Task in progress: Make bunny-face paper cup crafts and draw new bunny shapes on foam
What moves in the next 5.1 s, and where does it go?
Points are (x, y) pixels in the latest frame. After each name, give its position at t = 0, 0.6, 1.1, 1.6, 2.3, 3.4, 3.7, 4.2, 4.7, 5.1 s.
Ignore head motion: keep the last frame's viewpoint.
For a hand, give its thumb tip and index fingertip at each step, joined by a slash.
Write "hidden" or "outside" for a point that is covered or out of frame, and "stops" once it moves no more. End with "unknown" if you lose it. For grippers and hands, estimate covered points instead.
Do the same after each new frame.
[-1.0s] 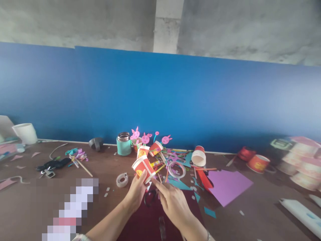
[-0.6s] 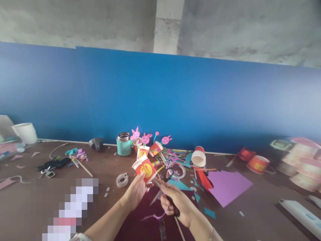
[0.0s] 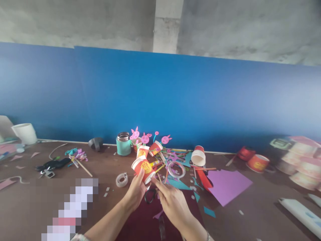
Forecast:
black-handled scissors: (152, 192) (159, 190) (161, 184) (160, 188) (159, 188) (154, 191) (160, 185) (169, 187) (169, 190) (163, 202)
thin purple foam scrap: (159, 215) (157, 220) (154, 222) (154, 222) (157, 221) (161, 217) (161, 207) (161, 200) (161, 200) hidden
right hand: (160, 190)/(151, 179) (155, 186)/(150, 186) (156, 188)/(151, 188) (156, 186)/(151, 182) (156, 186)/(150, 183) (163, 190)/(154, 175) (172, 184)/(165, 172) (183, 186)/(176, 173) (172, 201)/(169, 184) (171, 206)/(163, 189)

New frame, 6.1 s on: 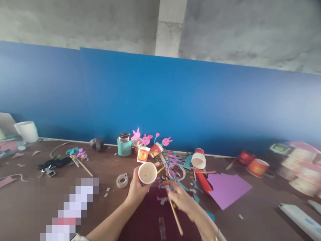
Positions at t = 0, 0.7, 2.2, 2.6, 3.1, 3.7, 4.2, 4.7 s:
red paper cup with yellow emblem: (147, 174) (148, 175) (147, 177) (148, 178) (148, 180) (148, 178) (148, 178) (149, 182)
wooden chopstick: (173, 208) (180, 174) (156, 166) (157, 166) (157, 174) (164, 164) (157, 171) (155, 176)
right hand: (171, 198)/(163, 187) (178, 171)/(173, 173) (159, 178)/(155, 181) (158, 176)/(155, 181) (155, 178)/(152, 184) (164, 176)/(159, 179) (158, 182)/(153, 183) (153, 182)/(149, 182)

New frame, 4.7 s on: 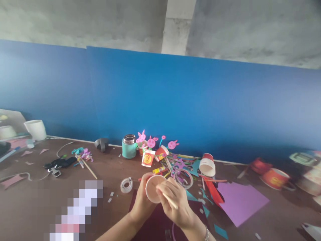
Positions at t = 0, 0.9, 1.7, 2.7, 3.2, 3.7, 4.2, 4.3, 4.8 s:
red paper cup with yellow emblem: (154, 189) (150, 183) (152, 184) (158, 186) (155, 181) (158, 183) (151, 179) (152, 180) (143, 174)
wooden chopstick: (167, 196) (189, 180) (172, 181) (163, 180) (195, 177) (176, 188) (152, 176) (152, 176) (177, 172)
left hand: (162, 192)/(153, 176) (157, 188)/(148, 173) (158, 189)/(150, 174) (161, 191)/(157, 177) (152, 188)/(150, 173) (154, 189)/(154, 176) (157, 185)/(150, 173) (158, 186)/(151, 174) (152, 178)/(149, 173)
right hand: (159, 191)/(155, 191) (184, 177)/(177, 182) (169, 180)/(162, 183) (169, 171)/(163, 179) (190, 173)/(184, 178) (171, 184)/(168, 189) (171, 184)/(164, 170) (169, 182)/(162, 173) (185, 175)/(183, 180)

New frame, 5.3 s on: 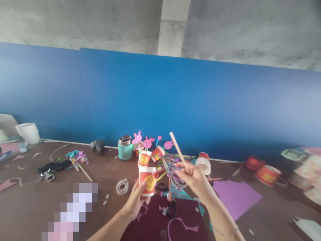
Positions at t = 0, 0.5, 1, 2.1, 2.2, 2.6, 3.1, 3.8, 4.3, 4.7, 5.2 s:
red paper cup with yellow emblem: (147, 181) (153, 188) (153, 189) (153, 189) (153, 189) (153, 189) (153, 186) (157, 189) stops
wooden chopstick: (179, 153) (160, 170) (161, 168) (162, 171) (162, 172) (162, 171) (168, 161) (172, 177) (181, 178) (183, 180) (179, 177)
left hand: (147, 180)/(151, 185) (151, 187)/(157, 193) (151, 188)/(158, 191) (152, 188)/(159, 188) (152, 189)/(158, 188) (152, 187)/(157, 190) (155, 192)/(158, 184) (157, 203)/(153, 181) (158, 206)/(152, 180) (155, 197)/(146, 172) (155, 197)/(150, 176)
right hand: (176, 170)/(175, 167) (159, 185)/(158, 185) (163, 191)/(158, 189) (159, 188)/(157, 191) (159, 188)/(158, 191) (159, 189)/(157, 189) (168, 176)/(164, 170) (183, 189)/(176, 181) (178, 189)/(174, 186) (178, 190)/(174, 189) (181, 189)/(175, 187)

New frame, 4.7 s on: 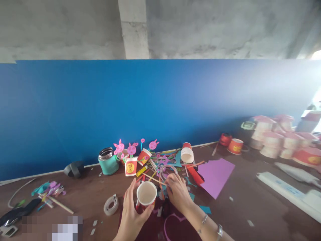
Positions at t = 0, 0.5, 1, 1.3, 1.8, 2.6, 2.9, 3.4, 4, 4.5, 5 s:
wooden chopstick: (157, 181) (154, 179) (148, 179) stops
blue plastic straw: hidden hidden hidden hidden (166, 151) (147, 168) stops
left hand: (148, 201)/(135, 180) (148, 202)/(139, 183) (144, 202)/(137, 184) (130, 198)/(131, 185) (132, 193)/(133, 185) (146, 168)/(147, 168) (146, 168)/(147, 168) (144, 166)/(145, 165) (146, 169)/(148, 169) (148, 170)/(151, 171) (146, 169)/(148, 170)
right hand: (170, 185)/(166, 186) (173, 184)/(167, 183) (174, 173)/(169, 173) (173, 154)/(171, 155) (170, 155)/(168, 155) (151, 172)/(149, 174) (150, 171)/(147, 173) (151, 171)/(147, 171) (149, 172)/(145, 171) (151, 172)/(146, 174) (153, 172)/(149, 174)

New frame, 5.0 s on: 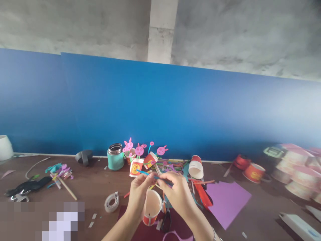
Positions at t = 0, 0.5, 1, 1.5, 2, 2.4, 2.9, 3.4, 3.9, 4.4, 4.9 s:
blue plastic straw: (154, 176) (155, 179) (155, 175) (152, 177) (151, 176) (163, 190) (139, 169) (132, 168) (134, 170) (136, 174) (136, 174)
left hand: (153, 175)/(155, 176) (154, 176)/(156, 179) (154, 175)/(155, 171) (153, 176)/(155, 175) (157, 176)/(157, 178) (167, 183)/(167, 189) (144, 163)/(142, 170) (137, 159)/(138, 162) (138, 160)/(138, 165) (141, 163)/(142, 163) (140, 162)/(141, 163)
right hand: (160, 180)/(155, 181) (158, 180)/(153, 185) (160, 180)/(155, 178) (159, 180)/(154, 180) (158, 181)/(156, 180) (160, 175)/(161, 179) (166, 172)/(163, 175) (151, 176)/(147, 177) (171, 180)/(170, 184) (174, 164)/(174, 161) (177, 160)/(175, 160)

